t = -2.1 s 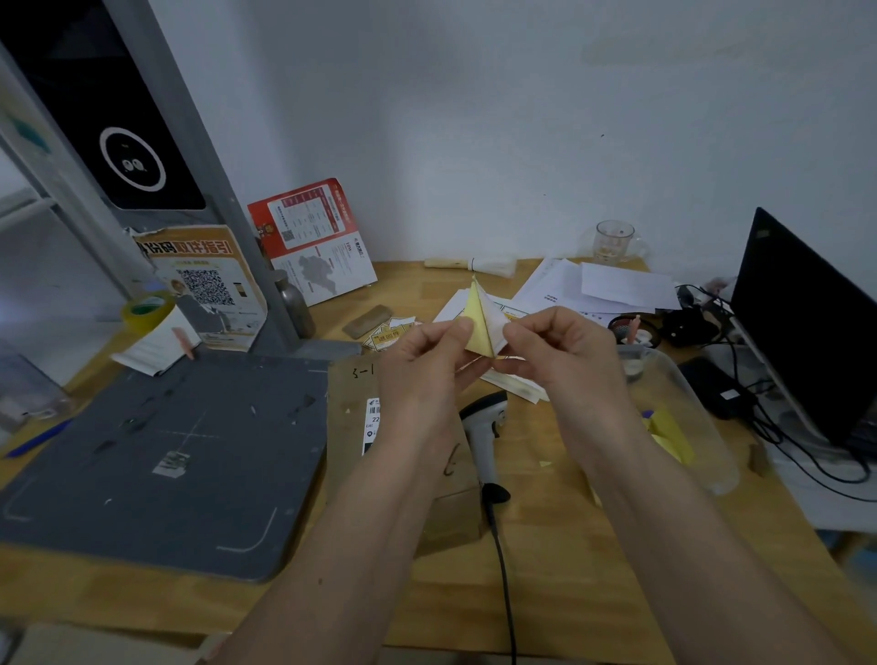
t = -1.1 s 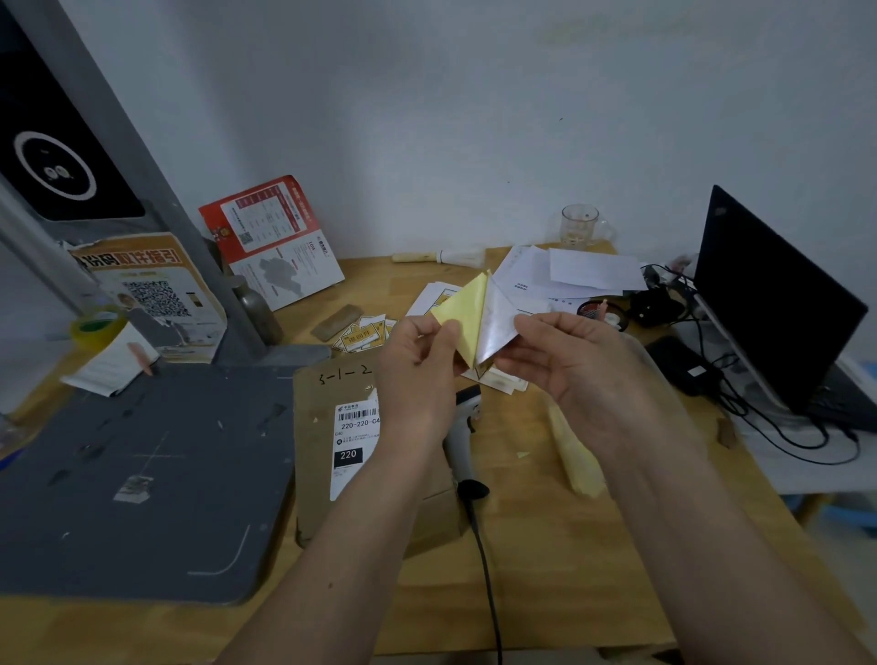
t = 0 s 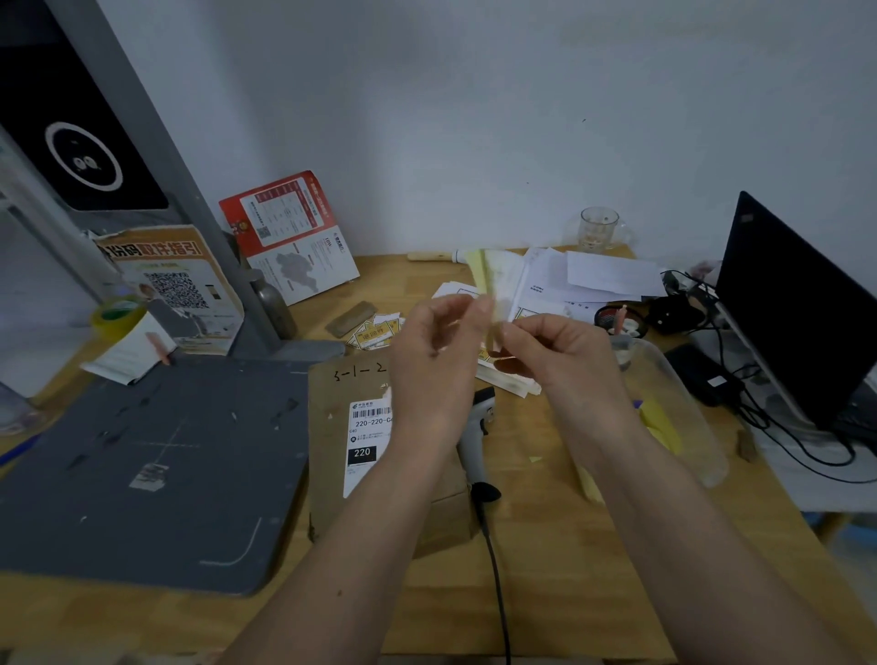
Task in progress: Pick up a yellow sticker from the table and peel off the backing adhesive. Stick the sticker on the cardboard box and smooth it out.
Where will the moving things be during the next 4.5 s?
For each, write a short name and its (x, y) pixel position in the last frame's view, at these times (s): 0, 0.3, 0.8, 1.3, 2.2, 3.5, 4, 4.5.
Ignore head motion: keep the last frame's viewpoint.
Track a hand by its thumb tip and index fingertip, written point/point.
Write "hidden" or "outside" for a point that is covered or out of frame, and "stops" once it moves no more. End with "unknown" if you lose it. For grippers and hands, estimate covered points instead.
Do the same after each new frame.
yellow and white printed sticker: (506, 291) (510, 296) (500, 312) (522, 318) (609, 346) (448, 328) (309, 381) (296, 368)
pale yellow backing paper: (480, 285) (485, 289) (455, 296) (480, 300) (548, 285) hidden hidden hidden
left hand: (482, 299)/(480, 300) (466, 320)/(475, 330) (416, 311)/(432, 321) (472, 323)/(473, 320) (522, 262)/(520, 254) (411, 381)/(413, 379) (330, 397)/(345, 390) (315, 356)/(320, 353)
right hand: (502, 327)/(493, 342) (502, 322)/(494, 333) (512, 337)/(514, 338) (519, 343)/(508, 340) (616, 380)/(600, 378) (473, 364)/(479, 360) (344, 393)/(342, 364) (350, 355)/(366, 343)

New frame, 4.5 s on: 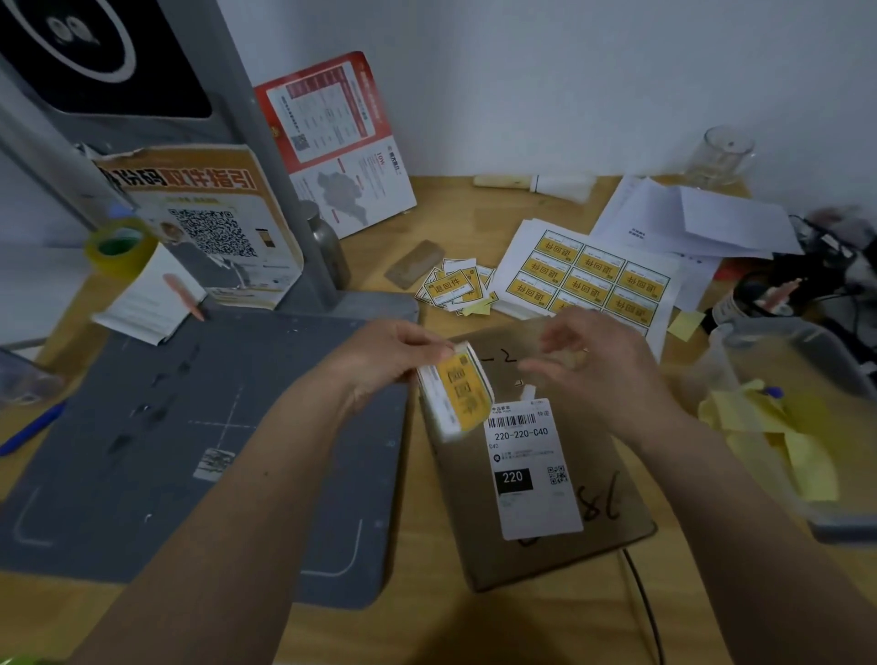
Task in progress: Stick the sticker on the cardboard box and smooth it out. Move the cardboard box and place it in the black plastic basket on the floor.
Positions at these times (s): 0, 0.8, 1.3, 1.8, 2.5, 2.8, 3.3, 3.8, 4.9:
yellow and white printed sticker: (458, 391) (509, 343) (503, 354) (504, 356) (501, 358) (501, 358) (501, 358) (501, 358) (782, 407)
brown cardboard box: (532, 455) (532, 455) (532, 455) (532, 455) (532, 455) (532, 455) (532, 455) (532, 455) (669, 521)
left hand: (449, 354)/(457, 351) (479, 340)/(451, 321) (482, 354)/(450, 325) (508, 396)/(493, 355) (481, 389)/(480, 360) (480, 404)/(484, 380) (510, 401)/(513, 352) (489, 411)/(488, 358) (587, 408)/(622, 472)
right hand: (513, 365)/(535, 347) (527, 331)/(535, 363) (507, 352)/(534, 365) (511, 358)/(533, 365) (522, 402)/(532, 389) (488, 411)/(488, 372) (493, 378)/(497, 336) (509, 411)/(533, 352) (852, 572)/(755, 529)

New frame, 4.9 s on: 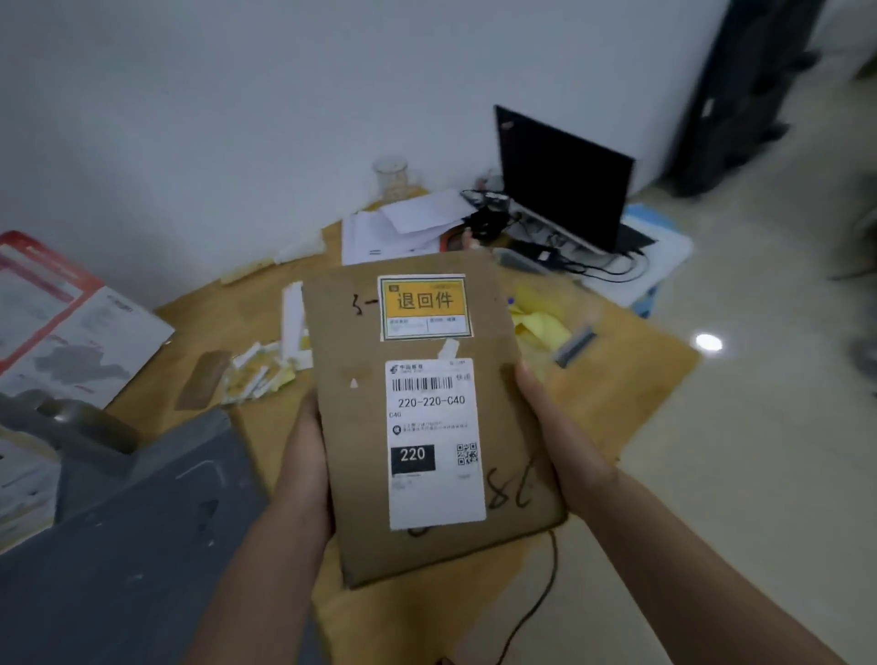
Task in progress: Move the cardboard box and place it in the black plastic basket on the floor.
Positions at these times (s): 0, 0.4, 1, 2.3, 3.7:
yellow and white printed sticker: (425, 306) outside hidden outside outside
brown cardboard box: (430, 415) outside hidden outside outside
left hand: (337, 385)/(380, 407) (868, 527)/outside outside outside outside
right hand: (513, 367)/(477, 383) outside unknown

